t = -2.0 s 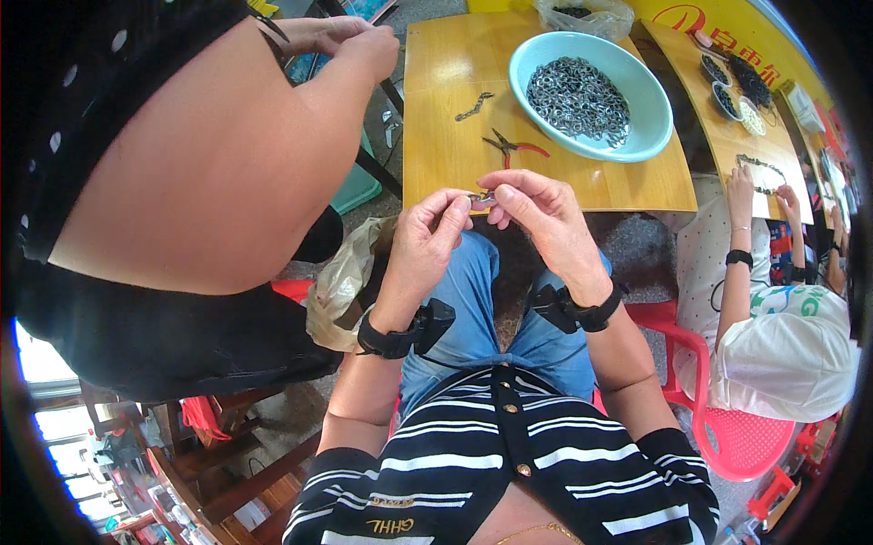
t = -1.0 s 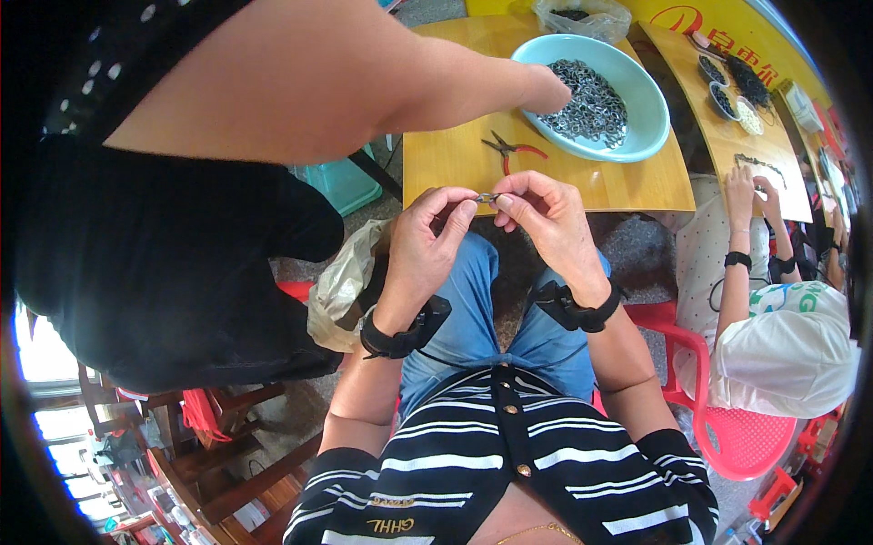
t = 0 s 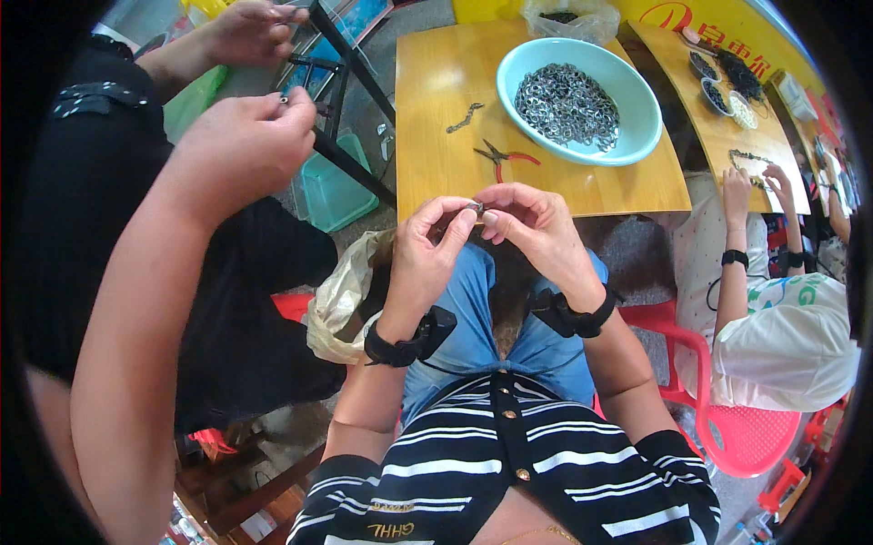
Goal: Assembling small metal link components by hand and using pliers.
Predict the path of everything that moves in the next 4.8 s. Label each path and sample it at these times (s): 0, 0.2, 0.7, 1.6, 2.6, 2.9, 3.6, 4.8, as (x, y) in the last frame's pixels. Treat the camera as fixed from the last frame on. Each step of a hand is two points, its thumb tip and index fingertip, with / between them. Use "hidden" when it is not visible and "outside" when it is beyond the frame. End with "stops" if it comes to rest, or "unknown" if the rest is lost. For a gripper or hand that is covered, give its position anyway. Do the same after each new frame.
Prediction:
small metal clasp and link piece: (479, 210) (476, 204) (473, 206) (478, 208) (508, 228) (505, 225) (496, 218) (505, 222)
left hand: (470, 214)/(473, 208) (464, 211)/(468, 205) (458, 214)/(462, 208) (457, 213)/(457, 211) (503, 229)/(504, 233) (506, 231)/(504, 236) (488, 221)/(487, 224) (497, 223)/(497, 228)
right hand: (490, 215)/(478, 201) (497, 212)/(482, 188) (491, 210)/(483, 206) (496, 208)/(495, 206) (798, 423)/(817, 417) (744, 387)/(746, 370) (542, 270)/(527, 233) (656, 266)/(663, 266)

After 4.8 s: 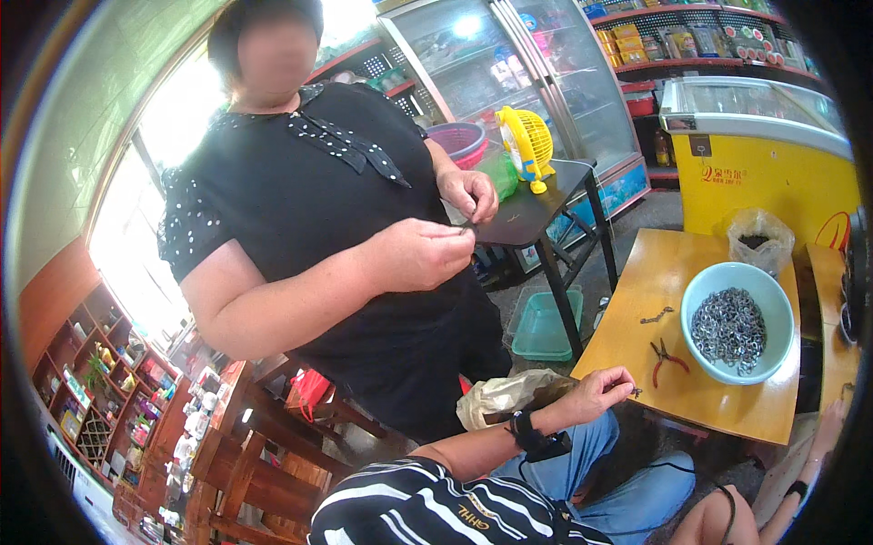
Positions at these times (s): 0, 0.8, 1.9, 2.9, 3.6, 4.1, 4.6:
small metal clasp and link piece: (636, 391) hidden (619, 382) (616, 377) (604, 375) (608, 379) (625, 379)
right hand: (724, 471)/(729, 472) (757, 482)/(756, 488) unknown

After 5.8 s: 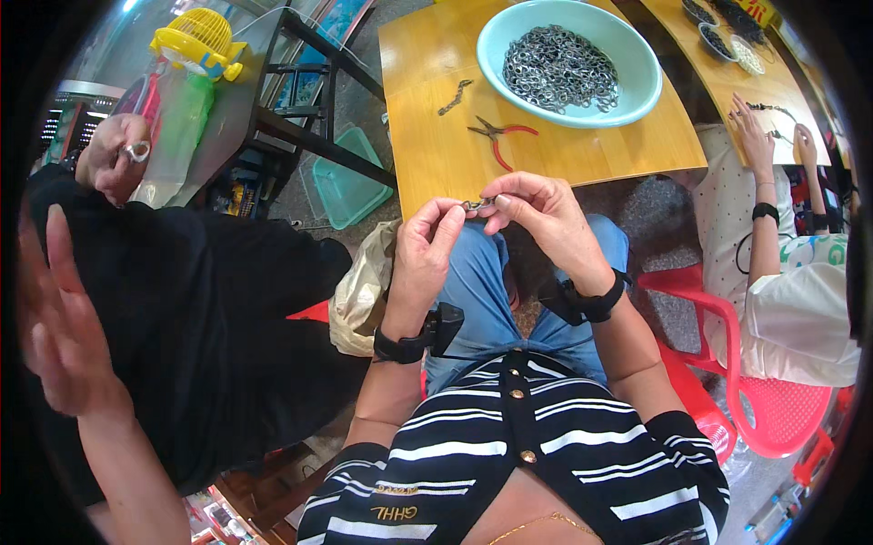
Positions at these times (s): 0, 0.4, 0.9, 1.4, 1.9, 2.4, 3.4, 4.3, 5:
small metal clasp and link piece: (476, 204) (476, 201) (470, 199) (469, 205) (476, 205) (488, 222) (456, 237) stops
left hand: (459, 211)/(470, 215) (458, 207)/(466, 211) (459, 204)/(466, 208) (459, 206)/(467, 211) (460, 208)/(468, 211) (478, 227)/(483, 232) (470, 232)/(467, 232) (471, 220)/(468, 221) (468, 223)/(465, 225)
right hand: (501, 199)/(486, 198) (499, 193)/(482, 194) (487, 199)/(482, 201) (484, 203)/(479, 206) (485, 204)/(479, 208) (507, 207)/(499, 211) (558, 157)/(559, 157) (559, 164)/(559, 164) (559, 167)/(559, 168)

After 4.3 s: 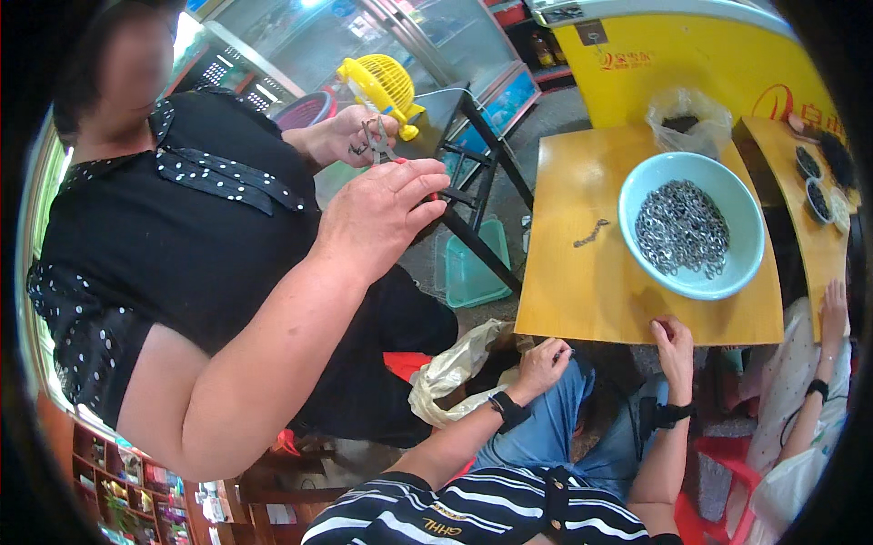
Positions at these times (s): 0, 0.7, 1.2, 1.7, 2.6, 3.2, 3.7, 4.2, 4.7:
right hand: (657, 324)/(657, 323) (656, 328)/(656, 327) (654, 324)/(655, 323) (654, 324)/(654, 323) (653, 324)/(654, 323) (653, 328)/(656, 326) (650, 329)/(652, 327) (649, 327)/(651, 325) (601, 298)/(606, 290)

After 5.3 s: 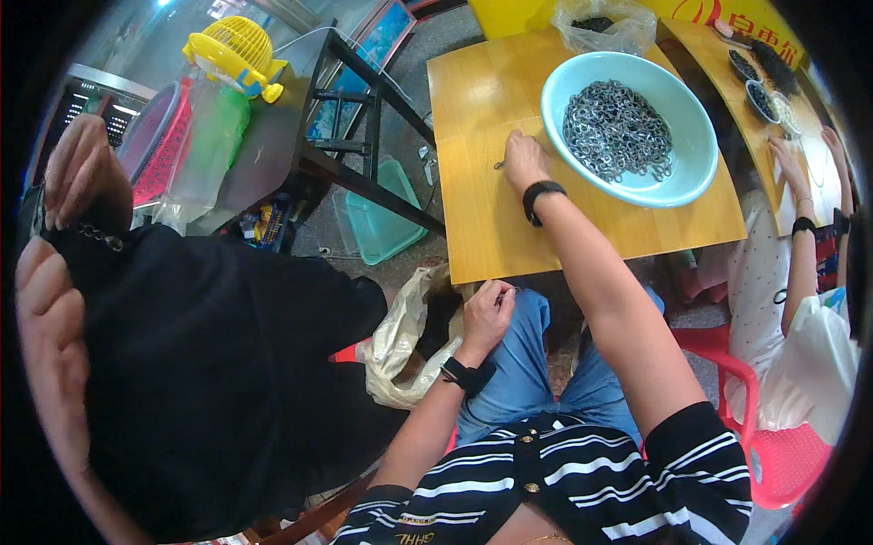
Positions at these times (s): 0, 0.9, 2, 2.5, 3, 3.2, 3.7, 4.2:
small metal clasp and link piece: (501, 298) (501, 294) hidden hidden hidden (503, 274) (550, 285) (577, 299)
short metal chain with clasp: (501, 163) (553, 220) (481, 198) (446, 195) hidden hidden hidden hidden
left hand: (511, 291)/(507, 291) (511, 288)/(506, 288) (511, 286)/(506, 287) (510, 284)/(505, 285) (508, 289)/(504, 289) (493, 277)/(498, 278) (531, 287)/(544, 286) (565, 301)/(578, 296)
right hand: (506, 157)/(516, 147) (575, 156)/(554, 142) (483, 147)/(467, 131) (445, 158)/(437, 151) (497, 158)/(473, 147) (603, 205)/(576, 194) (748, 286)/(748, 255) (597, 296)/(573, 284)

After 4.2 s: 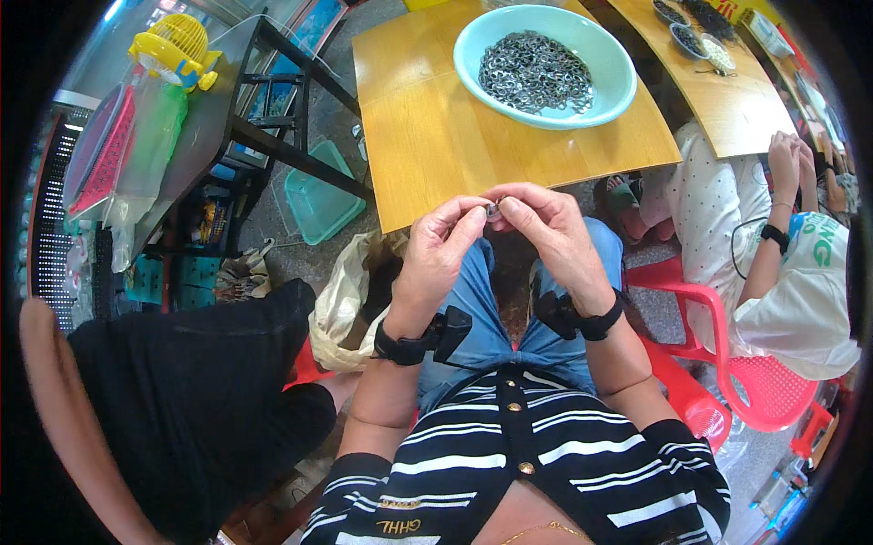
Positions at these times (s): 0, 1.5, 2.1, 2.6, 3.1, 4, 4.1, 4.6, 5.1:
small metal clasp and link piece: (492, 210) (500, 210) (503, 204) (493, 203) (481, 205) (448, 216) (446, 217) (440, 216) (436, 217)
left hand: (479, 213)/(495, 209) (488, 215)/(497, 213) (491, 210)/(498, 214) (484, 209)/(491, 208) (474, 211)/(480, 214) (443, 222)/(452, 224) (441, 224)/(450, 224) (435, 225)/(444, 225) (430, 226)/(439, 227)
right hand: (510, 200)/(487, 197) (513, 206)/(501, 195) (509, 214)/(502, 206) (502, 207)/(497, 204) (489, 206)/(482, 205) (454, 217)/(450, 215) (452, 218)/(448, 216) (449, 218)/(445, 215) (443, 218)/(442, 217)

